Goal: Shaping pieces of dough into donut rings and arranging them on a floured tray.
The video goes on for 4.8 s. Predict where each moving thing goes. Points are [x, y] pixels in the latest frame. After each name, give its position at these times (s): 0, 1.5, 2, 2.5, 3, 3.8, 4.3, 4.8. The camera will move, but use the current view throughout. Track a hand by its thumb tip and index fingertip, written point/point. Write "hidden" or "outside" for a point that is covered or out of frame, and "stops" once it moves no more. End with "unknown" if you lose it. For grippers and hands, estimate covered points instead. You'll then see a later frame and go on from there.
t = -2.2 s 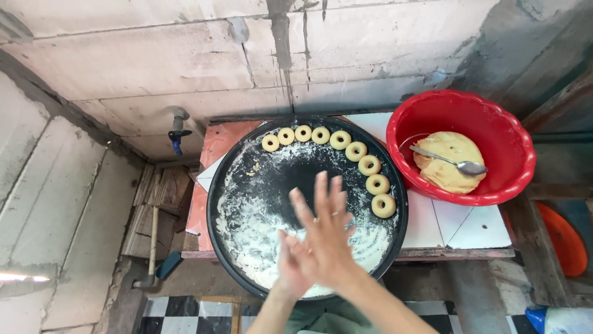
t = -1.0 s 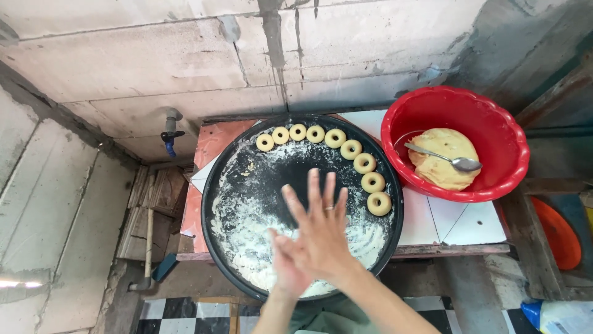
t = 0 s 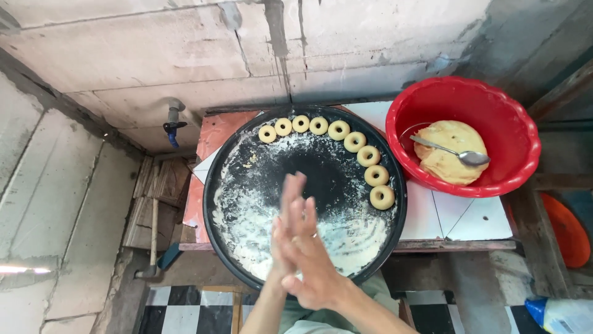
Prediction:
small piece of pale yellow dough: hidden [312, 233] hidden hidden hidden [300, 249] [307, 232] [299, 230]
left hand: [282, 223]/[290, 180] [305, 220]/[309, 186] [286, 213]/[297, 188] [255, 231]/[286, 189] [265, 225]/[315, 200] [244, 226]/[288, 190] [293, 223]/[307, 203] [282, 216]/[301, 204]
right hand: [288, 259]/[293, 211] [341, 226]/[318, 190] [304, 232]/[293, 181] [281, 238]/[285, 190] [274, 250]/[275, 197] [275, 262]/[280, 204] [329, 202]/[329, 199] [327, 210]/[327, 208]

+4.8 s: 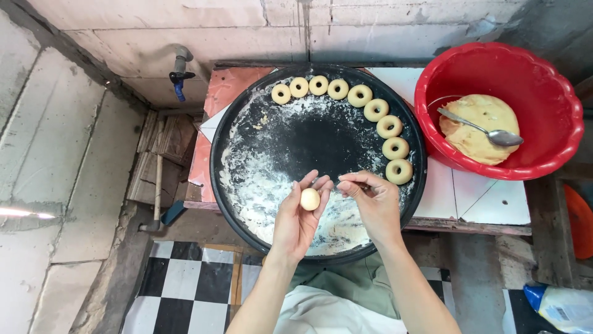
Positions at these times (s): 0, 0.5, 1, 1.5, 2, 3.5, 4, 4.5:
small piece of pale yellow dough: [309, 199] [305, 207] [300, 215] [295, 224] hidden [311, 216] [302, 217] hidden
left hand: [292, 183]/[313, 172] [286, 191]/[322, 171] [264, 199]/[318, 169] [241, 206]/[290, 161] [266, 208]/[320, 172] [252, 193]/[304, 162] [258, 188]/[297, 155] [295, 229]/[325, 176]
right hand: [342, 181]/[342, 179] [291, 206]/[292, 162] [281, 216]/[286, 162] [283, 211]/[293, 161] [277, 220]/[281, 171] [287, 223]/[296, 170] [265, 251]/[256, 204] [302, 200]/[316, 150]

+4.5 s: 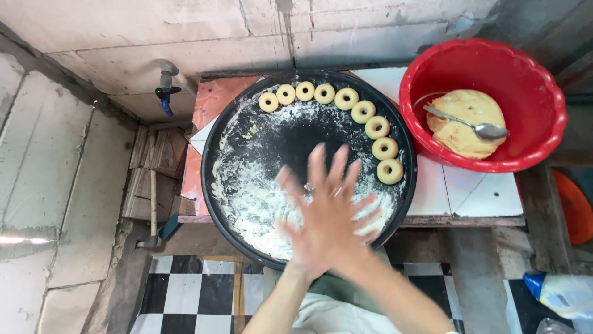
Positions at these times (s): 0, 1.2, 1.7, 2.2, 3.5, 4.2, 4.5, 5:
small piece of pale yellow dough: hidden hidden [299, 212] hidden [297, 208] [290, 207] [261, 214] [297, 230]
left hand: [286, 235]/[314, 179] [302, 226]/[323, 189] [271, 200]/[285, 164] [267, 198]/[302, 159] [242, 197]/[286, 166] [273, 198]/[294, 186] [245, 197]/[265, 202] [264, 205]/[295, 178]
right hand: [292, 205]/[303, 154] [298, 200]/[309, 153] [298, 214]/[293, 170] [265, 260]/[253, 218] [284, 198]/[287, 154] [342, 186]/[335, 176] [334, 200]/[327, 191] [293, 194]/[291, 159]

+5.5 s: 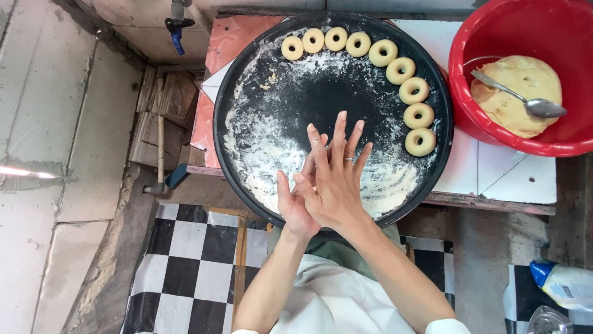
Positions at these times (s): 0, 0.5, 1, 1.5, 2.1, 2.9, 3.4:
small piece of pale yellow dough: [317, 201] [315, 203] [310, 189] [316, 193] [314, 196] [335, 178] [333, 184]
left hand: [273, 169]/[319, 139] [273, 167]/[315, 133] [257, 149]/[305, 119] [262, 156]/[315, 122] [260, 160]/[313, 126] [358, 191]/[354, 155] [363, 185]/[352, 167]
right hand: [294, 173]/[309, 127] [306, 159]/[321, 116] [306, 201]/[307, 173] [330, 167]/[338, 132] [313, 160]/[323, 121] [338, 179]/[347, 155] [328, 186]/[337, 160]

